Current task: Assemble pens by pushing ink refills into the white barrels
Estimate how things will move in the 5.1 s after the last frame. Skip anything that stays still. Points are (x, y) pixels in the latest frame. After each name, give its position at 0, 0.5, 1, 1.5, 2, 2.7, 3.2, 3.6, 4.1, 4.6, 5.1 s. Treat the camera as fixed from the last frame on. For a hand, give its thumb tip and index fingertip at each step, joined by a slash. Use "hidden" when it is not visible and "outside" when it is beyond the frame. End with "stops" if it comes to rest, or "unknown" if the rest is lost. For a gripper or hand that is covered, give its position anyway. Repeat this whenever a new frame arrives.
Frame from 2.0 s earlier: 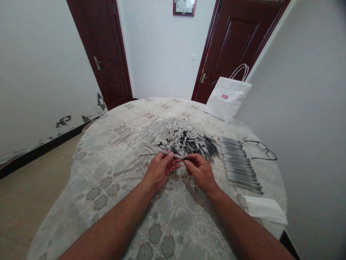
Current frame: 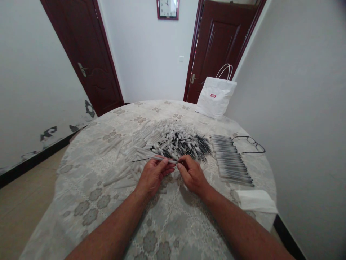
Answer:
white pen barrel: (165, 160) (164, 159) (163, 160) (159, 160) (162, 160) (183, 149) (187, 149) (188, 148) (189, 147) (176, 155) (173, 157)
left hand: (168, 159)/(167, 160) (168, 159)/(167, 160) (169, 160)/(167, 161) (171, 161)/(169, 163) (171, 161)/(171, 164) (167, 163)/(168, 159) (176, 161)/(176, 155) (176, 158)/(176, 157) (179, 154)/(179, 152) (157, 155)/(157, 152) (159, 157)/(160, 154)
right hand: (179, 164)/(178, 165) (179, 165)/(178, 166) (180, 165)/(179, 166) (181, 164)/(181, 171) (179, 166)/(178, 168) (191, 154)/(189, 154) (193, 152)/(190, 152) (194, 152)/(190, 152) (196, 151)/(194, 150) (193, 155)/(190, 155) (190, 157)/(187, 157)

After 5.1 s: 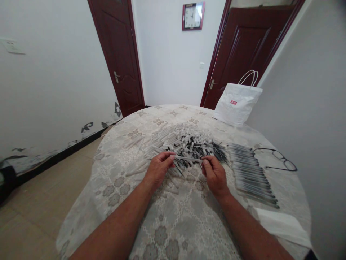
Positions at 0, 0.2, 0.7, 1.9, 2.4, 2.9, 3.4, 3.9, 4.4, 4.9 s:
white pen barrel: (188, 159) (184, 159) (179, 161) (212, 166) (242, 144) stops
left hand: (175, 157)/(175, 155) (173, 155)/(174, 154) (170, 153)/(171, 154) (191, 171)/(190, 169) (190, 174)/(190, 173) (190, 175)/(191, 175) (188, 172)/(189, 172) (180, 164)/(182, 163) (175, 160)/(177, 159) (165, 158)/(168, 155)
right hand: (204, 161)/(201, 161) (198, 165)/(196, 162) (190, 172)/(186, 168) (215, 169)/(214, 169) (246, 150)/(244, 150) (246, 149)/(244, 148) (220, 164)/(221, 164) (203, 166)/(204, 165) (199, 167)/(201, 168) (203, 166)/(205, 167)

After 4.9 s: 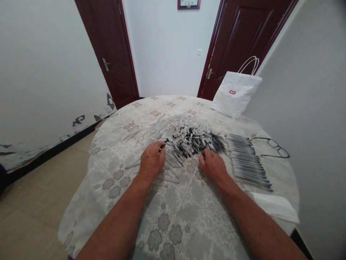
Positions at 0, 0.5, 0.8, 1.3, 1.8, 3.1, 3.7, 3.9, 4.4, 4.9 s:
white pen barrel: hidden hidden hidden (189, 156) (190, 155) (189, 158) (189, 155) (185, 153) (180, 149) (178, 149)
thin black ink refill: hidden (206, 151) (206, 151) (212, 146) (214, 146) (211, 149) (204, 152) hidden hidden hidden
left hand: (165, 150)/(167, 147) (158, 185)/(163, 182) (153, 186)/(154, 189) (187, 157)/(186, 160) (188, 154)/(186, 157) (187, 158)/(187, 157) (186, 156)/(186, 155) (185, 153)/(186, 151) (175, 147)/(177, 149) (176, 147)/(177, 150)
right hand: (202, 156)/(203, 157) (202, 157)/(203, 156) (200, 157)/(201, 156) (211, 148)/(212, 148) (211, 147)/(212, 147) (206, 151)/(202, 149) (209, 146)/(210, 144) (207, 147)/(203, 145) (195, 158)/(191, 153) (189, 159)/(188, 159)

